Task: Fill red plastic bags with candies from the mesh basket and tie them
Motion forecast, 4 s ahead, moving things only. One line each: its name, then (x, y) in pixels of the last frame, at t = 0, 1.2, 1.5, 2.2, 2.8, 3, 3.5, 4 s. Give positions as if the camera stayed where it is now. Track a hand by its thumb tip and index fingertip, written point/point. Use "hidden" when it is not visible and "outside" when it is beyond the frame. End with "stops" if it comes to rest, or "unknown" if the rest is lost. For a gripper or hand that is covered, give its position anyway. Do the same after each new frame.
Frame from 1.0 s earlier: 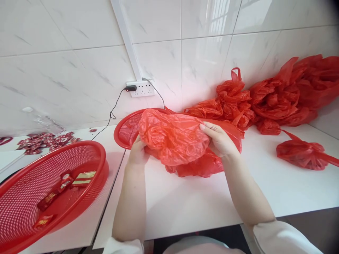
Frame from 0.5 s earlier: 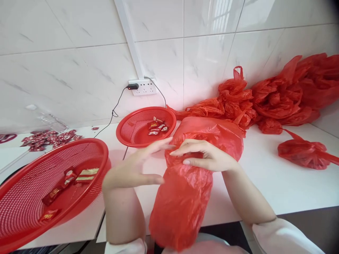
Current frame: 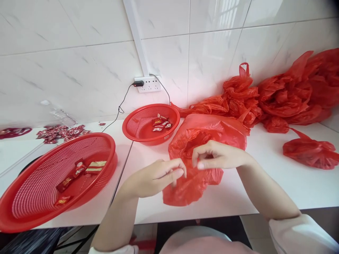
red plastic bag: (185, 182) (176, 186) (173, 180) (166, 177) (164, 172) (167, 169) stops
small red mesh basket: (151, 123) (151, 123) (151, 123) (151, 123) (151, 123) (150, 125) (153, 113) (160, 104)
bunch of wrapped candies: (162, 123) (162, 123) (162, 123) (162, 123) (162, 123) (160, 125) (166, 115) (169, 132)
left hand: (182, 171)/(183, 180) (166, 207)/(174, 202) (160, 187)/(163, 188) (149, 184)/(154, 172) (155, 141)/(158, 151) (149, 138)/(154, 143) (153, 146)/(154, 143) (160, 148)/(161, 143)
right hand: (197, 169)/(199, 169) (191, 173)/(187, 162) (208, 164)/(204, 170) (192, 166)/(186, 158) (174, 149)/(171, 150) (163, 156)/(162, 156) (175, 153)/(170, 154) (173, 143)/(174, 125)

